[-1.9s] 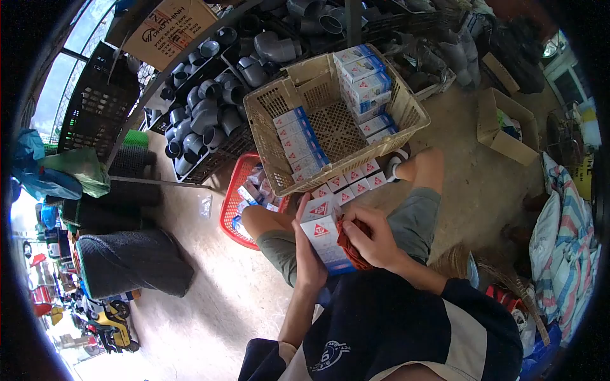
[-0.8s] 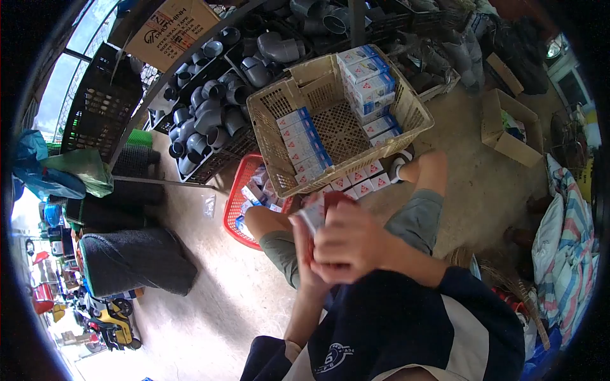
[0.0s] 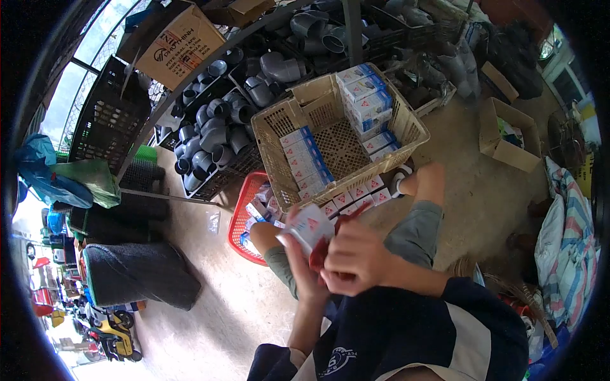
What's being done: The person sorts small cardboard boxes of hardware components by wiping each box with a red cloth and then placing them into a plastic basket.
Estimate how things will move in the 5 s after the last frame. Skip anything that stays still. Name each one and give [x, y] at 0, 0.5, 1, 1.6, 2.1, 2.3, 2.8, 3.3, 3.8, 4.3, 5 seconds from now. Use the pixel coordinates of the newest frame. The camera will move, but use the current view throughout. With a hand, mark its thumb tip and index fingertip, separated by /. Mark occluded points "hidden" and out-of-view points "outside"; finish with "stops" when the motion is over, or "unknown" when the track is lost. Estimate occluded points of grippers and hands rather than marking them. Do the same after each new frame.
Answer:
white and blue cardboard box: [311, 233] [300, 249] [338, 259] [350, 274] [318, 251] [345, 276] [321, 251] [300, 255] [315, 255] [335, 263] [337, 264]
red cloth: [322, 250] [336, 257] [352, 243] [340, 230] [334, 249] [341, 230] [337, 254] [343, 257] [344, 267] [342, 228] [344, 236]
left hand: [280, 239]/[293, 210] [258, 260]/[271, 214] [296, 246]/[324, 226] [321, 249]/[328, 231] [295, 237]/[311, 225] [321, 250]/[328, 239] [295, 239]/[313, 227] [256, 266]/[268, 237] [284, 247]/[303, 221] [310, 252]/[328, 239] [324, 248]/[332, 239]
right hand: [325, 268]/[338, 264] [337, 258]/[348, 254] [343, 218]/[350, 224] [348, 220]/[357, 222] [331, 269]/[348, 265] [336, 216]/[349, 222] [335, 279]/[348, 276] [333, 248]/[345, 249] [329, 252]/[341, 253] [340, 214]/[347, 219] [339, 234]/[349, 237]

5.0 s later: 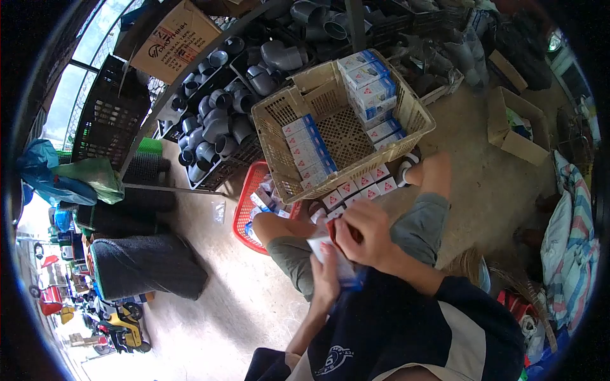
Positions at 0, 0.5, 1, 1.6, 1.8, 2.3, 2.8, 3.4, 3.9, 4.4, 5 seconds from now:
white and blue cardboard box: [335, 259] [339, 261] [303, 245] [311, 242] [337, 266] [333, 271] [283, 243] [308, 247] [325, 260] [328, 256] [311, 238]
red cloth: [341, 231] [335, 223] [337, 244] [331, 252] [329, 229] [322, 236] [334, 245] [334, 241] [323, 248] [349, 241] [379, 220]
left hand: [322, 243]/[331, 233] [311, 244]/[325, 230] [271, 263]/[284, 227] [278, 240]/[303, 216] [304, 244]/[318, 230] [305, 238]/[328, 226] [256, 249]/[275, 224] [281, 249]/[300, 227] [351, 257]/[319, 237] [339, 258]/[314, 241] [307, 241]/[285, 226]
right hand: [336, 230]/[346, 233] [332, 217]/[343, 218] [336, 233]/[344, 236] [327, 248]/[343, 247] [327, 217]/[342, 219] [328, 232]/[340, 230] [334, 240]/[341, 237] [330, 224]/[333, 224] [314, 242]/[324, 237] [334, 226]/[344, 224] [378, 196]/[378, 206]

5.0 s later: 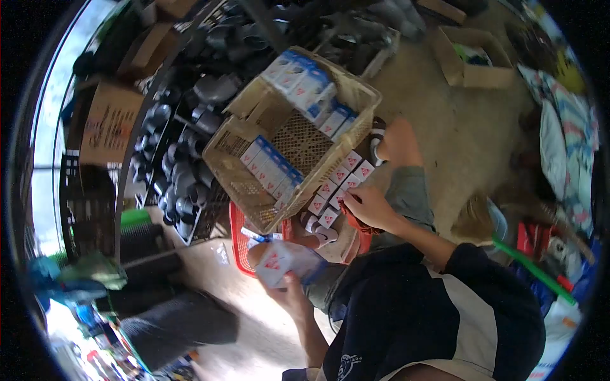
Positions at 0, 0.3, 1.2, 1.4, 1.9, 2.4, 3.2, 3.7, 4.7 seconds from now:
white and blue cardboard box: [289, 265] [248, 202] [279, 179] [281, 183] [286, 177] [286, 184] stops
red cloth: [356, 218] [365, 218] [358, 224] [357, 226] [358, 227] stops
left hand: [285, 271]/[263, 260] [236, 205]/[220, 197] [278, 196]/[274, 172] [280, 192]/[275, 173] [298, 173]/[292, 168] [296, 175]/[287, 167] [294, 175]/[285, 166] [308, 123]/[291, 111] [339, 149]/[325, 147]
right hand: [345, 196]/[351, 203] [355, 197]/[355, 208] [346, 207]/[351, 216] [345, 210]/[349, 216] [345, 212]/[350, 216] [344, 214]/[349, 218] [343, 217]/[352, 221] stops

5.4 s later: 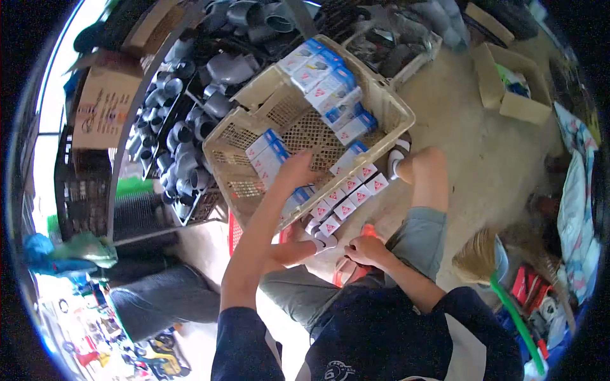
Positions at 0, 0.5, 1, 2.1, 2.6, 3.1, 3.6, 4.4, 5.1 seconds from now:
red cloth: [358, 264] [362, 256] [363, 259] [358, 276] [352, 263] [352, 262] [358, 259] [382, 252] [319, 366]
white and blue cardboard box: [348, 159] [352, 158] [342, 155] [318, 262] [315, 237] [319, 232] [323, 226] [348, 215] [248, 347]
left hand: [320, 173]/[313, 155] [347, 183]/[349, 148] [334, 168]/[326, 148] [272, 324]/[271, 316] [336, 345]/[345, 339] [331, 352]/[342, 344] [293, 356]/[306, 345] [331, 326]/[314, 314] [240, 355]/[252, 318]
right hand: [344, 250]/[355, 252] [345, 244]/[357, 246] [347, 247]/[356, 246] [345, 253]/[338, 258] [340, 233]/[330, 241] [343, 230]/[332, 240] [350, 223]/[334, 238] [375, 215]/[359, 226] [291, 359]/[278, 321]

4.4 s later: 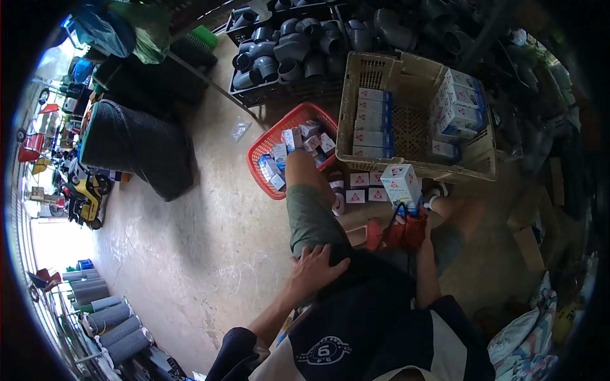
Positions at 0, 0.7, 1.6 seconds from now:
red cloth: [406, 233] [376, 284] [317, 211]
white and blue cardboard box: [402, 189] [317, 226] [289, 205]
left hand: [350, 263]/[326, 247] [289, 235]/[323, 203] [278, 214]/[309, 191]
right hand: [421, 203]/[404, 202] [362, 262]/[355, 220] [296, 267]/[302, 253]

